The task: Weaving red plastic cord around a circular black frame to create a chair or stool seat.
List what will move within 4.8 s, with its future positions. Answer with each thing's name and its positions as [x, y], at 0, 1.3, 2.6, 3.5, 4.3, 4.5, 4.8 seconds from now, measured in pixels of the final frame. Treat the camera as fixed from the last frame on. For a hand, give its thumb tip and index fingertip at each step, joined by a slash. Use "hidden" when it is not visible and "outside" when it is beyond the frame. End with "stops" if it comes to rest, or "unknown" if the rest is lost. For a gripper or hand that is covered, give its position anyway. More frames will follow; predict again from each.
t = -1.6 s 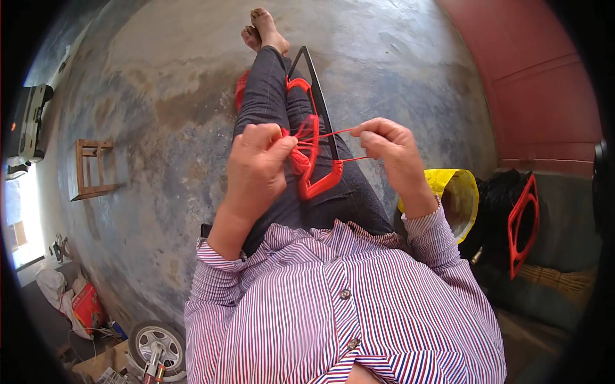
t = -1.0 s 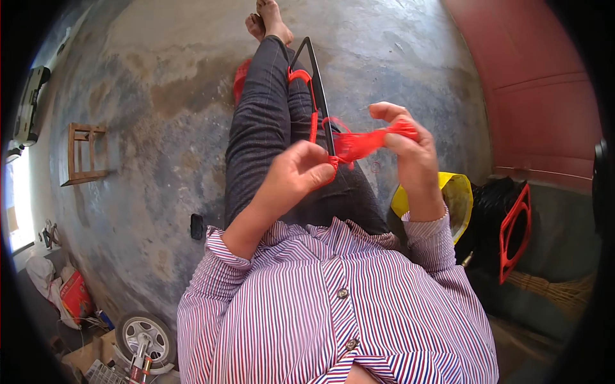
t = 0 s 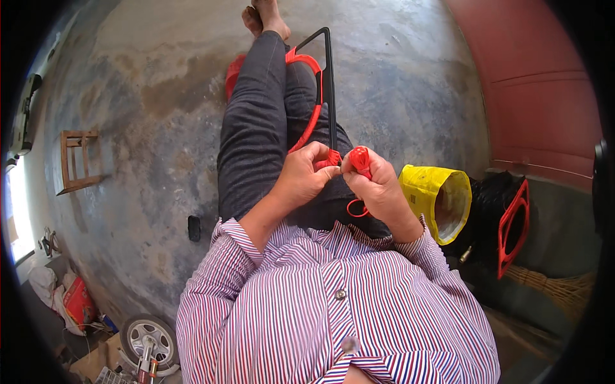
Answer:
bundle of red plastic cord: [360, 165] [327, 147] [367, 153] [354, 179] [317, 145] [388, 148] [481, 166]
left hand: [340, 171]/[333, 159] [302, 139]/[305, 149] [315, 148]/[326, 144] [347, 170]/[354, 152] [308, 146]/[308, 135] [320, 159]/[315, 151] [329, 164]/[324, 155]
right hand: [348, 175]/[345, 169] [327, 154]/[324, 133] [352, 152]/[361, 154] [354, 161]/[338, 179] [332, 149]/[336, 143] [418, 147]/[419, 148] [498, 146]/[494, 144]

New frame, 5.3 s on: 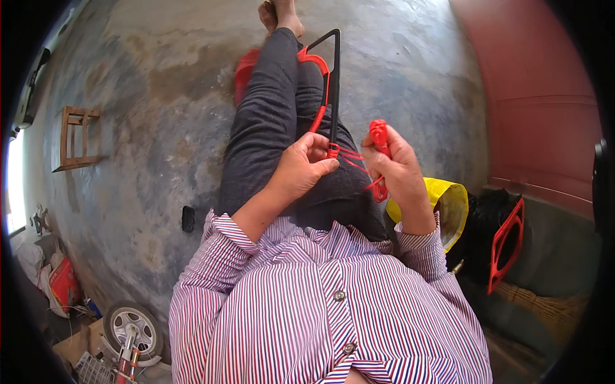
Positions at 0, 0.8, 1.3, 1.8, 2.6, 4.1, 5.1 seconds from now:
bundle of red plastic cord: [381, 156] [342, 143] [421, 142] [366, 159] [384, 152] [335, 139] [364, 165]
left hand: [336, 162]/[330, 149] [325, 136]/[327, 142] [326, 129]/[327, 137] [326, 137]/[331, 134] [330, 140]/[332, 133] [323, 142]/[331, 126] [331, 139]/[324, 106]
right hand: [367, 151]/[366, 146] [347, 149]/[344, 135] [455, 132]/[443, 119] [363, 146]/[357, 146] [370, 148]/[372, 157] [332, 144]/[334, 131] [359, 162]/[356, 151]

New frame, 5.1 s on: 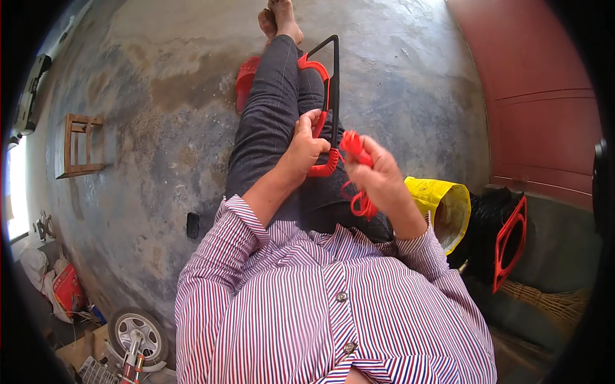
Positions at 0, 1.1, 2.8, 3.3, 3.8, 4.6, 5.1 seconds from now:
bundle of red plastic cord: [360, 168] [341, 134] [447, 179] [444, 179] [439, 168] [383, 182] [449, 177]
left hand: [328, 144]/[319, 112] [313, 128]/[314, 138] [349, 161]/[354, 142] [370, 170]/[370, 169] [302, 127]/[302, 134] [322, 153]/[326, 144] [350, 162]/[351, 141]
right hand: [356, 166]/[352, 155] [341, 152]/[344, 137] [484, 142]/[472, 173] [482, 149]/[468, 174] [466, 148]/[457, 167] [391, 158]/[379, 189] [476, 152]/[449, 166]

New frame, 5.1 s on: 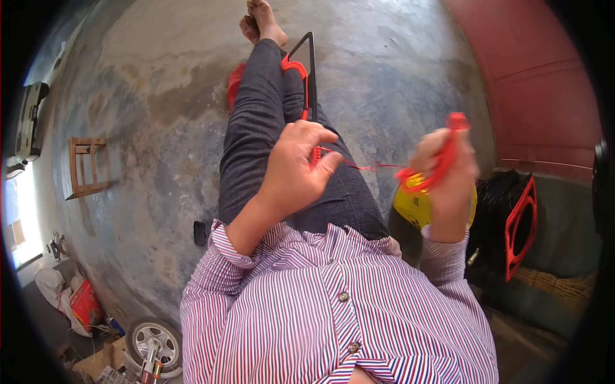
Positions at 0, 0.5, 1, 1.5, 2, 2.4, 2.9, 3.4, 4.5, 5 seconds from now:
bundle of red plastic cord: [440, 163] [276, 145] [321, 136] [476, 152] [366, 148] [370, 159] [330, 147] [449, 149] [416, 166] [350, 178]
left hand: [334, 158]/[332, 137] [259, 114]/[272, 105] [304, 140]/[304, 124] [314, 147]/[304, 114] [320, 150]/[308, 115] [324, 149]/[320, 110] [305, 139]/[304, 147] [314, 127]/[321, 141] [310, 139]/[310, 140] [345, 165]/[350, 148]
right hand: [467, 133]/[439, 150] [368, 137]/[349, 142] [335, 144]/[334, 128] [488, 135]/[485, 123] [360, 135]/[356, 129] [368, 151]/[366, 141] [322, 156]/[320, 146] [476, 128]/[459, 114] [411, 154]/[407, 153] [351, 159]/[324, 168]

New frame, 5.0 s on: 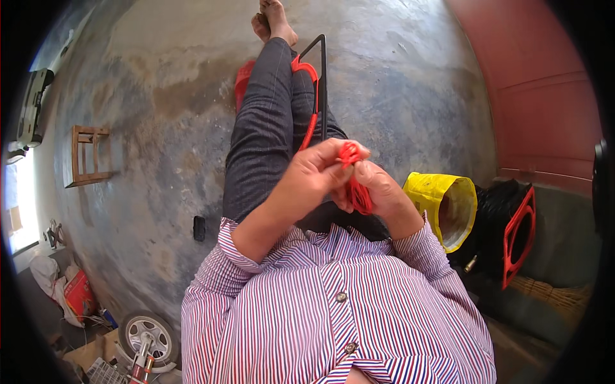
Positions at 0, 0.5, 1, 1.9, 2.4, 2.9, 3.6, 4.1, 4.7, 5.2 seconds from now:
bundle of red plastic cord: [356, 178] [316, 137] [472, 160] [358, 159] [331, 145] [449, 131] [446, 168] [286, 133] [371, 137] [385, 149]
left hand: [352, 164]/[358, 148] [306, 144]/[310, 134] [318, 144]/[315, 117] [315, 142]/[308, 110] [312, 132]/[313, 137] [310, 121]/[317, 133] [318, 139]/[319, 134] [290, 116]/[296, 104] [305, 130]/[298, 108] [321, 143]/[316, 115]
right hand: [357, 159]/[331, 167] [327, 146]/[327, 132] [497, 147]/[492, 139] [352, 162]/[345, 154] [331, 152]/[327, 140] [473, 118]/[462, 114] [465, 148]/[454, 152] [361, 131]/[348, 133] [402, 134]/[393, 126] [381, 136]/[377, 129]

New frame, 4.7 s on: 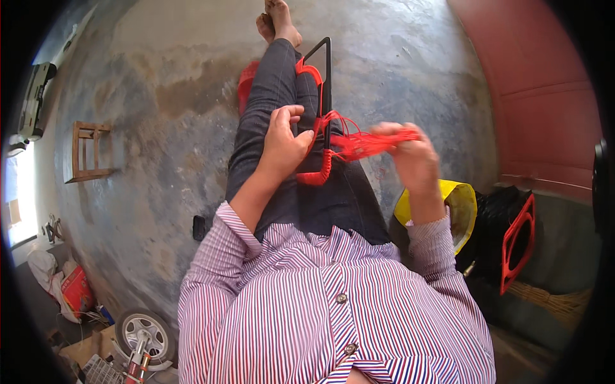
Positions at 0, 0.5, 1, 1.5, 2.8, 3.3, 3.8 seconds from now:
bundle of red plastic cord: [375, 142] [388, 154] [371, 163] [456, 144] [348, 159] [355, 168] [353, 169]
left hand: [308, 133]/[302, 111] [324, 146]/[320, 118] [325, 142]/[320, 108] [318, 131]/[318, 132] [306, 140]/[305, 125] [333, 164]/[339, 153] [328, 159]/[336, 155]
right hand: [405, 140]/[397, 132] [384, 141]/[381, 134] [359, 166]/[362, 156] [471, 113]/[463, 110] [342, 151]/[341, 152] [353, 157]/[347, 161] [344, 160]/[344, 166]

